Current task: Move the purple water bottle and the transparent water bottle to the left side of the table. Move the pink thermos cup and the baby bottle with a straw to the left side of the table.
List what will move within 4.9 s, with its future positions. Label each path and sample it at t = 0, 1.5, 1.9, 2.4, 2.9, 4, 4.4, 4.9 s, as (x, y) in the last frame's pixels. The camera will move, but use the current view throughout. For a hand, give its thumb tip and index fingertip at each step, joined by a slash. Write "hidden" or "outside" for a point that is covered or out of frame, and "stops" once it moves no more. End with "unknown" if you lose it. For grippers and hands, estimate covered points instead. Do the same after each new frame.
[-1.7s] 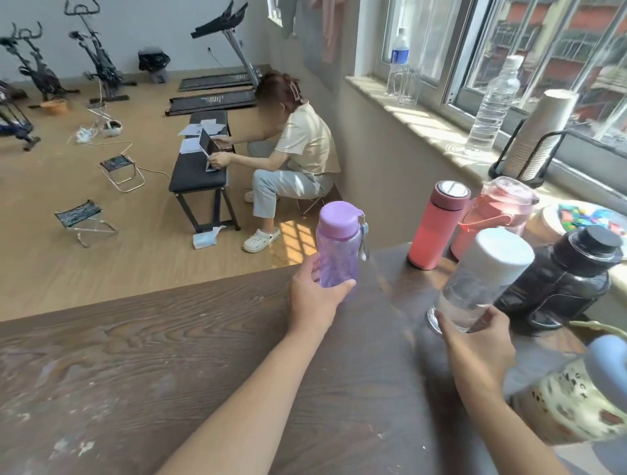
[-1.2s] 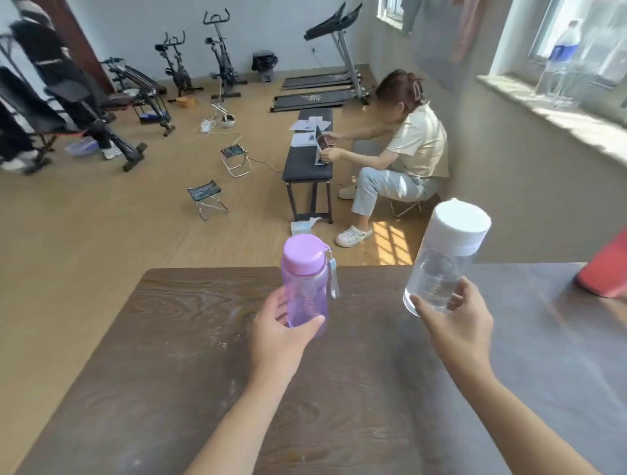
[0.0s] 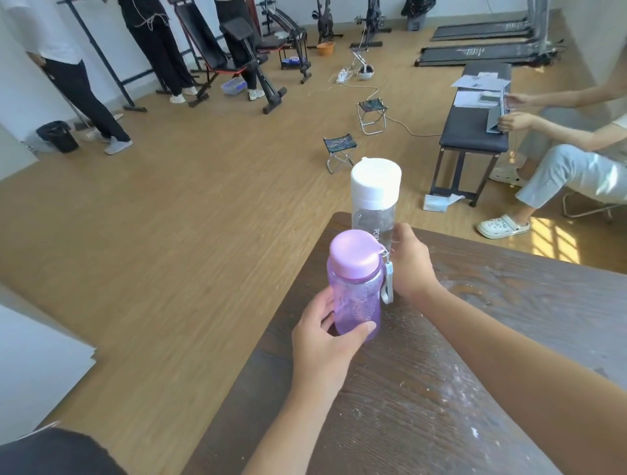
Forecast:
pink thermos cup: outside outside outside outside outside (287, 458) outside outside
patterned baby bottle with blue and yellow straw lid: hidden hidden hidden hidden hidden (400, 375) (287, 385) (282, 392)
left hand: (369, 329)/(346, 289) outside outside outside outside outside outside outside

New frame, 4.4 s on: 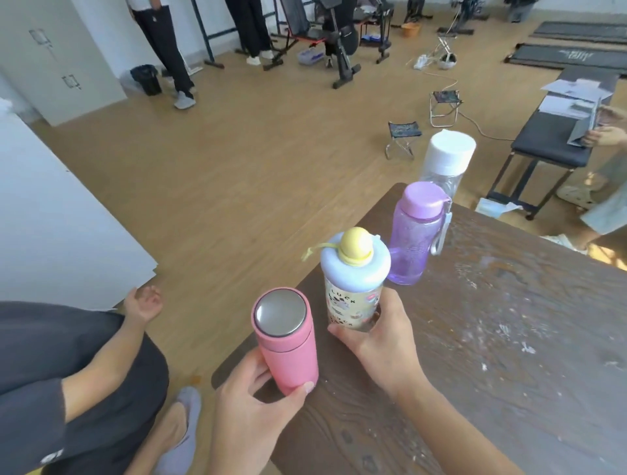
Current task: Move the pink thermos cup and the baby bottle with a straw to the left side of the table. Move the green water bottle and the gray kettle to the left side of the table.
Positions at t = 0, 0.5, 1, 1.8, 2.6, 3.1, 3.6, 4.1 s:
pink thermos cup: (287, 340) (277, 354) (258, 345) stops
patterned baby bottle with blue and yellow straw lid: (353, 279) (343, 287) (319, 290) stops
green water bottle: hidden hidden hidden hidden hidden hidden outside (611, 329)
left hand: (312, 394)/(295, 348) (303, 405)/(284, 357) outside/(450, 446) outside unknown
right hand: (331, 330)/(357, 297) (330, 341)/(354, 297) (481, 410)/(485, 371) outside unknown

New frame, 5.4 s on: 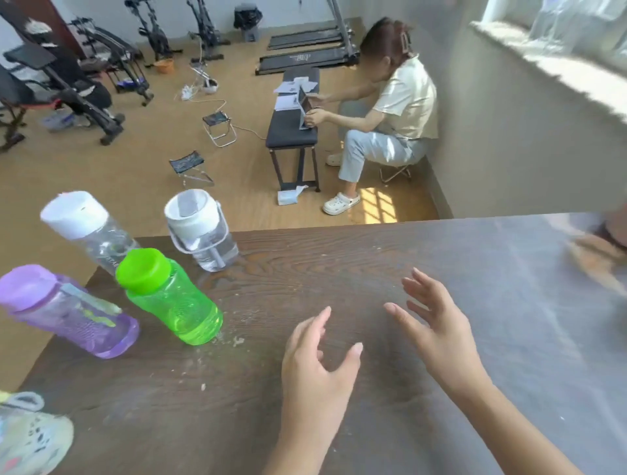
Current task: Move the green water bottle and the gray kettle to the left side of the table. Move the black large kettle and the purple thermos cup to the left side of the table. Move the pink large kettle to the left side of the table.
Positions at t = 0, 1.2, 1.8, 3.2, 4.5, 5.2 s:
purple thermos cup: hidden outside outside (146, 372) (120, 405) (120, 405)
left hand: (358, 347)/(337, 308) outside outside outside outside (583, 281)/(536, 232)
right hand: (387, 310)/(409, 271) outside outside (138, 444)/(153, 387) (230, 417)/(246, 347) (606, 294)/outside

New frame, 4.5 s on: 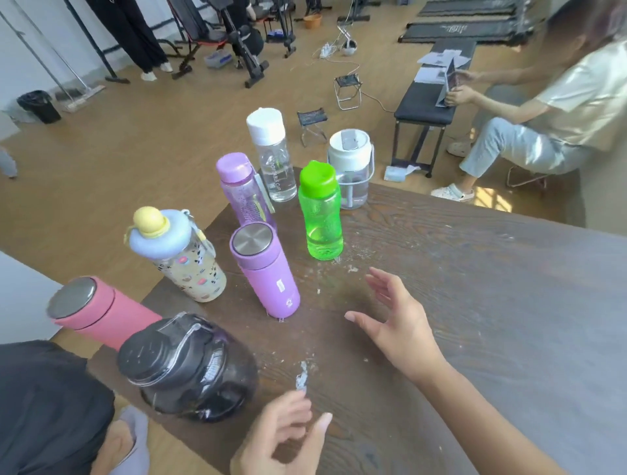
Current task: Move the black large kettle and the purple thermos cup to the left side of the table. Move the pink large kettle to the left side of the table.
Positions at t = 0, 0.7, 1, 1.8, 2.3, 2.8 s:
large pink kettle with handle: outside outside outside outside (624, 191) (448, 177)
left hand: (329, 419)/(306, 395) outside outside outside (590, 244)/(569, 208) (433, 229)/(425, 195)
right hand: (346, 317)/(369, 272) outside outside outside (584, 251)/(608, 212) (442, 227)/(456, 190)

